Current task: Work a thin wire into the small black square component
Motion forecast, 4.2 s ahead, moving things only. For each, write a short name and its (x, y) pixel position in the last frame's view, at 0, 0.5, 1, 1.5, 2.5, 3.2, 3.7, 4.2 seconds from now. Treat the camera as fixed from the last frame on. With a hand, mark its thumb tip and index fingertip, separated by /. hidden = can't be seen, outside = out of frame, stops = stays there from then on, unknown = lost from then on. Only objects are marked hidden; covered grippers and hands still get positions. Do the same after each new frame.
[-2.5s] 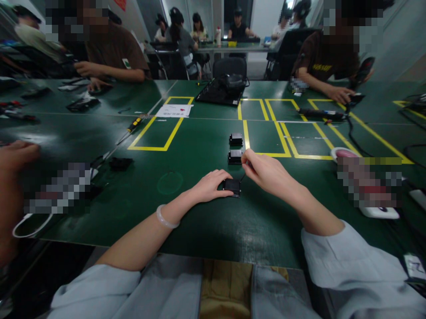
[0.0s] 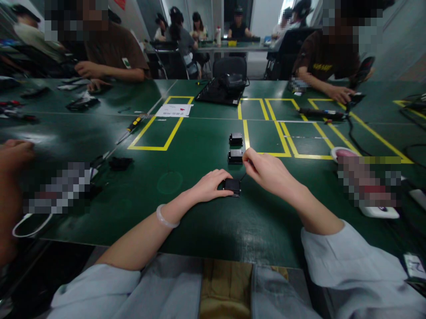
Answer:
left hand: (235, 194)/(233, 183) (235, 194)/(233, 183) (235, 194)/(233, 183) (235, 193)/(233, 182) (234, 194)/(233, 183) (234, 194)/(233, 183) (234, 194)/(233, 182) (235, 193)/(239, 175)

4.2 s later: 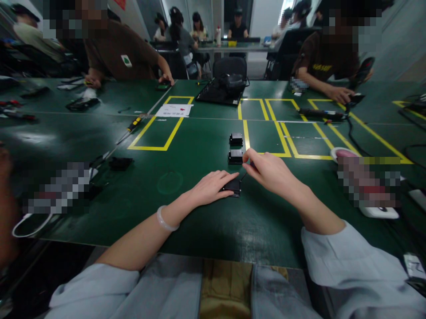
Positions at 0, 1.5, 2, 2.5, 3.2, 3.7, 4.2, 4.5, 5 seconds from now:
left hand: (235, 193)/(239, 175) (233, 183)/(237, 182) (233, 183)/(237, 182) (233, 183)/(237, 182) (234, 185)/(240, 179) (235, 191)/(239, 180) stops

